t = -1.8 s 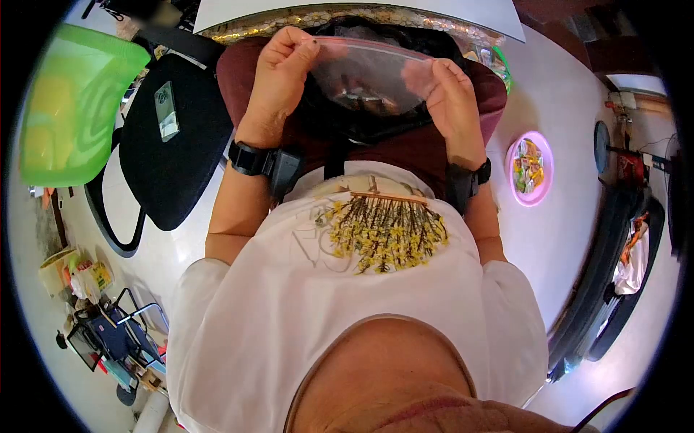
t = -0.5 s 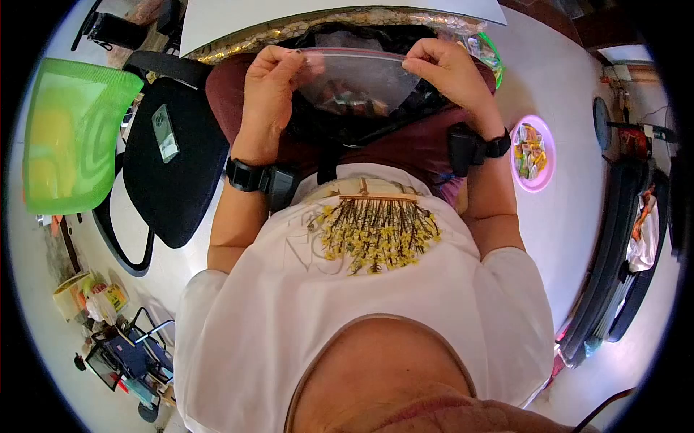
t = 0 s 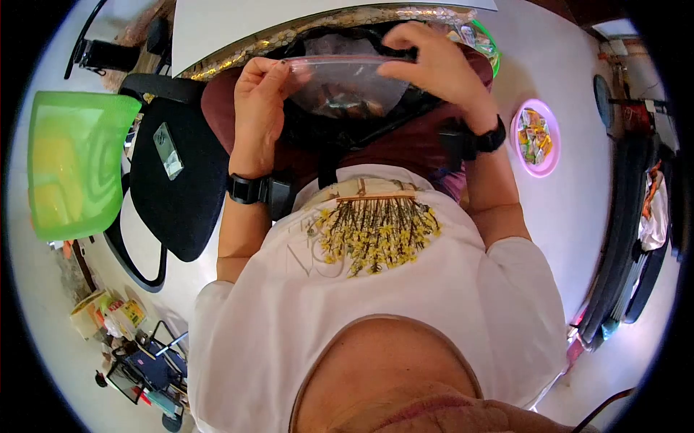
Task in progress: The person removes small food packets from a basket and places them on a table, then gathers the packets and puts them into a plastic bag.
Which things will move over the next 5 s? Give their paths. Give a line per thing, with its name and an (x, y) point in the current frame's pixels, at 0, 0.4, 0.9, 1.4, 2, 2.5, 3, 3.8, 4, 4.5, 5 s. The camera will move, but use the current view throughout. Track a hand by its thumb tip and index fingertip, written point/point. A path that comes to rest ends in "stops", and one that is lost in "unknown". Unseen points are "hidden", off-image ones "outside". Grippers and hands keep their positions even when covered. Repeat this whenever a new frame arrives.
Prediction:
clear zip bag filled with snacks: (345, 87) (431, 61) (483, 144) (496, 173) (455, 186) (451, 184) (434, 183) hidden hidden hidden hidden
left hand: (283, 64)/(282, 67) (273, 48)/(272, 38) (237, 67)/(230, 59) (239, 66)/(229, 62) (235, 68)/(228, 66) (239, 69)/(231, 66) (241, 72)/(233, 67) (242, 68)/(238, 61) (232, 50)/(230, 43) outside outside
right hand: (381, 68)/(393, 52) (488, 35)/(474, 34) (556, 114)/(557, 114) (512, 175)/(510, 175) (456, 199)/(454, 198) (462, 183)/(465, 184) (439, 187)/(442, 181) (437, 182)/(440, 176) (446, 182)/(452, 175) (511, 101)/(513, 107) (517, 3)/(513, 6)

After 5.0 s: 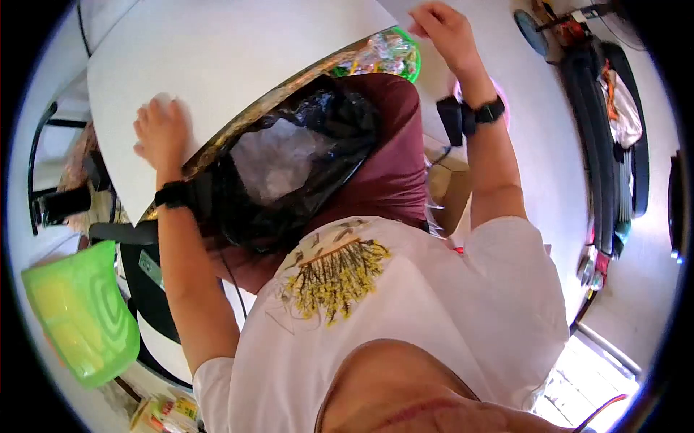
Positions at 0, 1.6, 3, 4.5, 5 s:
wrapped round biscuit packet: hidden hidden hidden (149, 68) (103, 100)
right hand: (414, 13)/(410, 16) outside outside (192, 37)/(201, 20) outside

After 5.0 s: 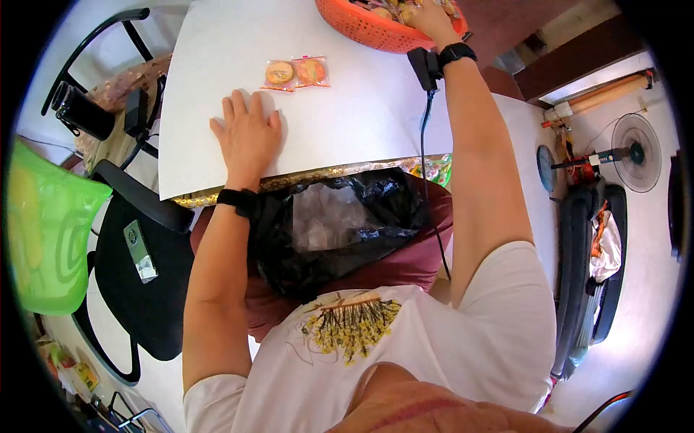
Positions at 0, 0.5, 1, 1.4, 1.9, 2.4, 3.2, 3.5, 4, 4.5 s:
wrapped round biscuit packet: hidden (418, 7) (348, 72) (324, 69) stops
wrapped round biscuit packet: hidden hidden hidden hidden hidden (397, 12) (297, 56) (298, 62) stops
right hand: (409, 8)/outside (413, 3)/(419, 2) (345, 66)/(356, 56) (330, 56)/(340, 41) (411, 20)/(418, 14) (399, 17)/(391, 13) (287, 63)/(286, 55) (309, 73)/(308, 68) (366, 13)/(382, 1) (370, 11)/(377, 7)

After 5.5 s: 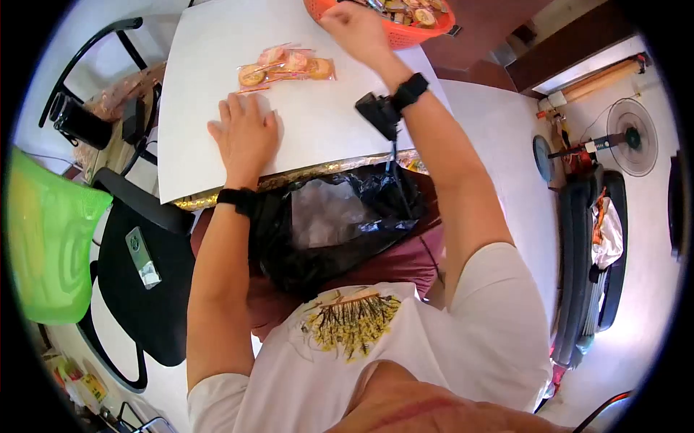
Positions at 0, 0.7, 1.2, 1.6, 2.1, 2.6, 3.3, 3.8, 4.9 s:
wrapped round biscuit packet: hidden (415, 13) outside (296, 50) (290, 48) stops
wrapped round biscuit packet: hidden hidden hidden hidden hidden hidden hidden (320, 71) (300, 33)
right hand: (324, 22)/(328, 20) (406, 20)/(418, 10) outside (294, 48)/(309, 28) outside outside outside (323, 82)/(313, 73) outside

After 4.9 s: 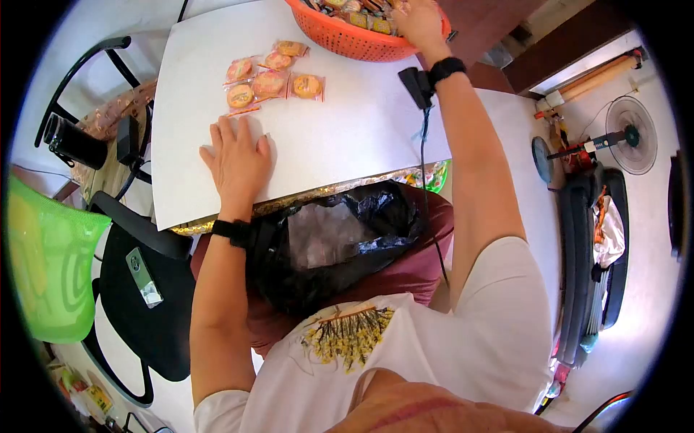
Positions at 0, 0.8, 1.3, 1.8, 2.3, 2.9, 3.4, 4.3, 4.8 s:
wrapped round biscuit packet: (278, 61) (278, 61) (278, 61) (238, 69) hidden hidden hidden hidden hidden
wrapped round biscuit packet: (291, 49) (291, 49) (286, 51) (265, 47) hidden hidden hidden hidden hidden
empty clear plastic bag: (325, 235) (325, 235) (325, 235) (325, 235) (325, 235) (325, 235) (329, 233) (345, 258) (337, 261)
left hand: (258, 141)/(241, 119) (258, 139)/(239, 118) (258, 139)/(240, 124) (256, 139)/(225, 124) (256, 139)/(224, 118) (245, 126)/(220, 103) (329, 241)/(331, 231) (327, 253)/(340, 239) (309, 244)/(311, 224)
right hand: (392, 7)/outside outside (274, 74)/(289, 47) (229, 100)/(242, 59) (216, 78)/(234, 45) (369, 263)/(360, 249) (355, 253)/(354, 238) (371, 274)/(355, 246) (368, 293)/(342, 250)

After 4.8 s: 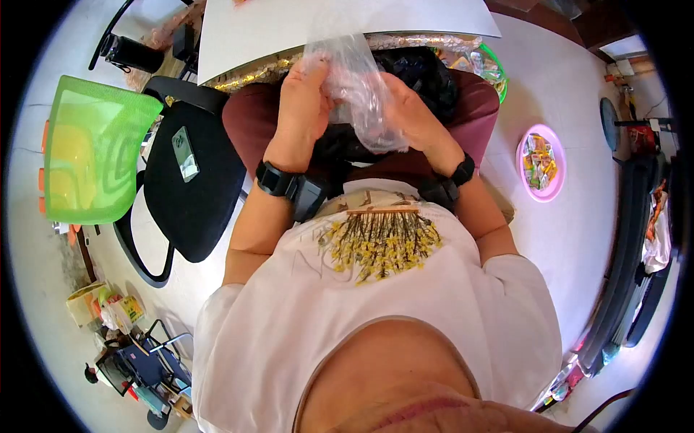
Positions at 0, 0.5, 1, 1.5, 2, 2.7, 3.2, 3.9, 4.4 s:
empty clear plastic bag: (354, 89) (333, 76) (343, 89) (364, 86) (367, 98) (368, 93) (353, 95) (367, 68) (355, 80)
left hand: (323, 62)/(329, 51) (315, 68)/(334, 62) (280, 57)/(287, 45) (249, 55)/(301, 43) (300, 62)/(305, 51) (292, 61)/(297, 57) (336, 42)/(355, 38) (311, 47)/(323, 40) (299, 37)/(301, 43)
right hand: (377, 110)/(359, 78) (352, 97)/(355, 63) (397, 73)/(395, 68) (441, 56)/(441, 43) (452, 58)/(449, 57) (453, 70)/(453, 66) (367, 54)/(365, 39) (440, 27)/(431, 33) (421, 42)/(406, 50)

